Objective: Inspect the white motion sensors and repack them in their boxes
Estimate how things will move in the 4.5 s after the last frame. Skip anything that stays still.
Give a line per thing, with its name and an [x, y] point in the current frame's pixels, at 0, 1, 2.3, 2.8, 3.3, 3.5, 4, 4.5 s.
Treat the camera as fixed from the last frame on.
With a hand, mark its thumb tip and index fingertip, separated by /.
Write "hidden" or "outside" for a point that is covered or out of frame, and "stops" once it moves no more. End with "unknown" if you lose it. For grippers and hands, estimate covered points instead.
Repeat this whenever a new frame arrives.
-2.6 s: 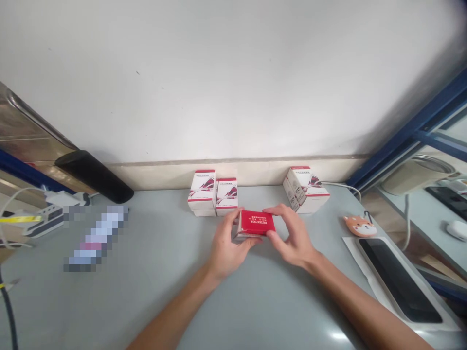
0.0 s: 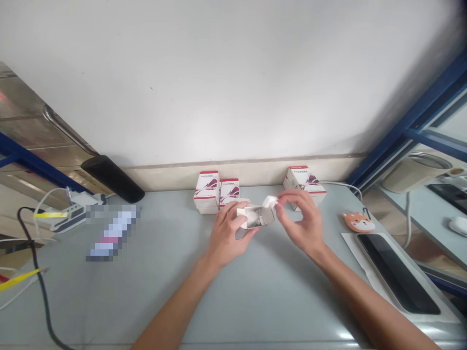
red and white cardboard box: [252, 217] [246, 215] [242, 218] [242, 229] [227, 229] [211, 231] stops
white motion sensor: hidden hidden hidden hidden [262, 213] [263, 215] [267, 232] [253, 231]
clear plastic bag: hidden hidden hidden hidden [267, 211] [270, 211] [287, 210] [250, 200]
left hand: [255, 226]/[247, 224] [251, 223]/[246, 216] [242, 222]/[249, 218] [240, 228]/[258, 218] [225, 222]/[239, 207] [228, 221]/[242, 209] [254, 225]/[271, 228] [245, 226]/[261, 220]
right hand: [277, 205]/[279, 206] [265, 226]/[255, 222] [269, 217]/[260, 215] [264, 219]/[260, 223] [283, 202]/[281, 206] [285, 197]/[284, 199] [312, 197]/[308, 198] [273, 208]/[268, 203]

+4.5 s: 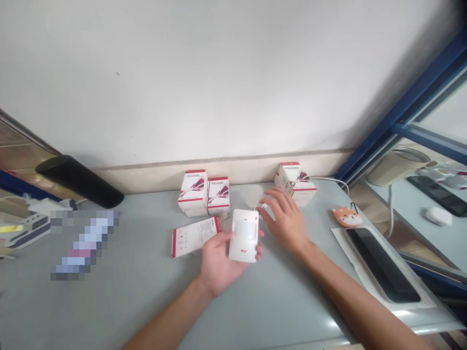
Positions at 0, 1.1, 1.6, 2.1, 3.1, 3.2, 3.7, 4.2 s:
white motion sensor: [244, 235] [254, 245] [248, 263] [237, 264] [230, 261] [229, 261] [226, 262] [226, 255]
left hand: [235, 231]/[252, 222] [245, 237]/[262, 236] [237, 251]/[252, 253] [229, 255]/[246, 249] [222, 248]/[238, 250] [220, 248]/[237, 249] [217, 246]/[235, 255] [218, 244]/[237, 248]
right hand: [264, 209]/[259, 204] [309, 177]/[302, 186] [341, 169]/[330, 174] [325, 173]/[325, 189] [279, 196]/[278, 208] [273, 201]/[275, 213] [240, 243]/[253, 249] [244, 233]/[243, 229]

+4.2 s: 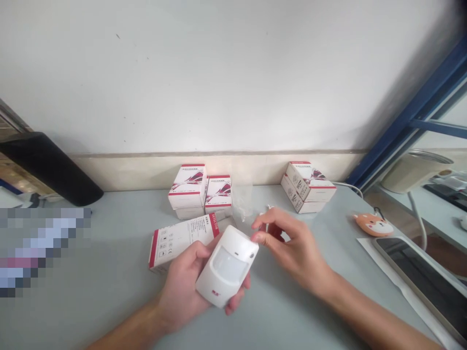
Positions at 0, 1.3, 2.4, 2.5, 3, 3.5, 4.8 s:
white motion sensor: [227, 266] [228, 262] [225, 267] [227, 271] [228, 271] [231, 279] [225, 273]
clear plastic bag: [243, 199] [285, 195] [274, 213] [275, 213] [264, 209] [263, 211] [260, 206]
left hand: [216, 250]/[243, 257] [214, 249]/[243, 247] [213, 250]/[243, 258] [215, 246]/[246, 262] [218, 241]/[250, 266] [221, 245]/[259, 257] [218, 243]/[251, 256]
right hand: [252, 233]/[251, 229] [305, 185]/[295, 183] [281, 199]/[273, 201] [283, 192]/[271, 198] [266, 209]/[253, 203] [260, 215]/[254, 210] [261, 214]/[255, 200]

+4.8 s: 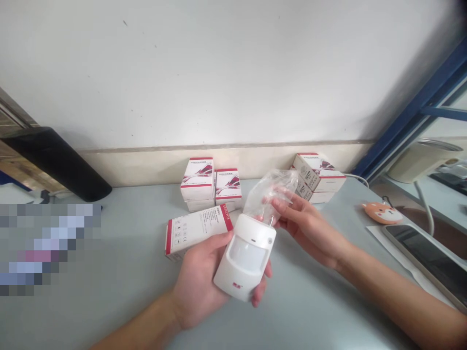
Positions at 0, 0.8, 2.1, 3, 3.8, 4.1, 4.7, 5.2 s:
white motion sensor: [244, 258] [242, 257] [246, 257] [244, 247] [246, 248] [245, 243] [258, 228] [256, 226]
clear plastic bag: [271, 195] [284, 193] [246, 199] [262, 199] [262, 194] [245, 192] [254, 199] [257, 205]
left hand: [235, 231]/[269, 242] [231, 230]/[263, 234] [234, 228]/[262, 221] [236, 223]/[237, 209] [242, 226]/[239, 211] [240, 224]/[238, 213] [258, 247]/[250, 214] [258, 250]/[250, 214]
right hand: [275, 202]/[267, 190] [284, 214]/[274, 192] [265, 231]/[259, 212] [270, 217]/[268, 215] [266, 232]/[264, 229] [265, 216]/[266, 219] [271, 231]/[264, 219] [269, 239]/[261, 230]

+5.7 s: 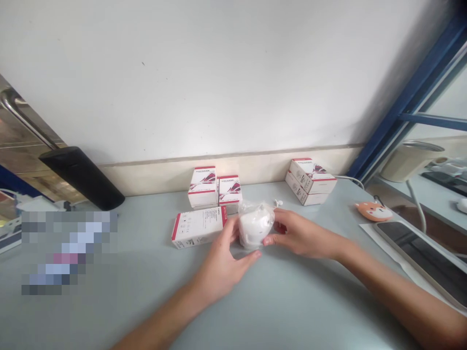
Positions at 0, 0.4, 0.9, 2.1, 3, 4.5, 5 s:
white motion sensor: [255, 227] [256, 227] [257, 230] [262, 230] [262, 236] [242, 217] [247, 214]
clear plastic bag: [256, 216] [255, 219] [260, 215] [267, 220] [263, 224] [249, 215] [250, 213]
left hand: [259, 246]/[249, 216] [257, 242]/[245, 220] [261, 245]/[251, 214] [249, 236]/[253, 220] [262, 255]/[260, 226] [229, 217]/[231, 197] [242, 223]/[228, 195]
right hand: [262, 245]/[259, 235] [265, 249]/[259, 233] [271, 219]/[264, 220] [272, 252]/[268, 237] [274, 263]/[266, 250] [288, 188]/[283, 203] [275, 204]/[282, 212]

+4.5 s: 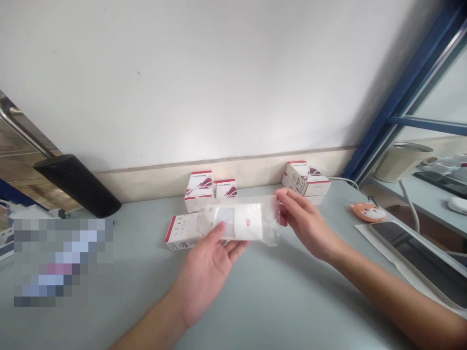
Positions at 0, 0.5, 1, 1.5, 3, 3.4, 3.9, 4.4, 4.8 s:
red and white cardboard box: [186, 230] [186, 230] [186, 230] [186, 230] [186, 230] [198, 229] [221, 241] [229, 241] [228, 244]
white motion sensor: [238, 222] [243, 219] [251, 220] [248, 225] [240, 256] [257, 212] [266, 204] [252, 215] [253, 215]
clear plastic bag: [244, 220] [246, 217] [252, 218] [250, 223] [237, 249] [256, 207] [268, 198] [254, 208] [256, 209]
left hand: [224, 222]/[227, 202] [237, 228]/[224, 200] [240, 237]/[234, 210] [233, 222]/[230, 217] [218, 215]/[224, 245] [225, 247]/[227, 226] [244, 255]/[253, 253] [248, 249]/[233, 235] [243, 245]/[238, 230]
right hand: [282, 192]/[278, 206] [270, 208]/[277, 215] [275, 205]/[285, 210] [277, 201]/[280, 214] [254, 297]/[237, 231] [256, 235]/[263, 192] [256, 237]/[285, 199] [265, 240]/[271, 212] [260, 246]/[268, 229]

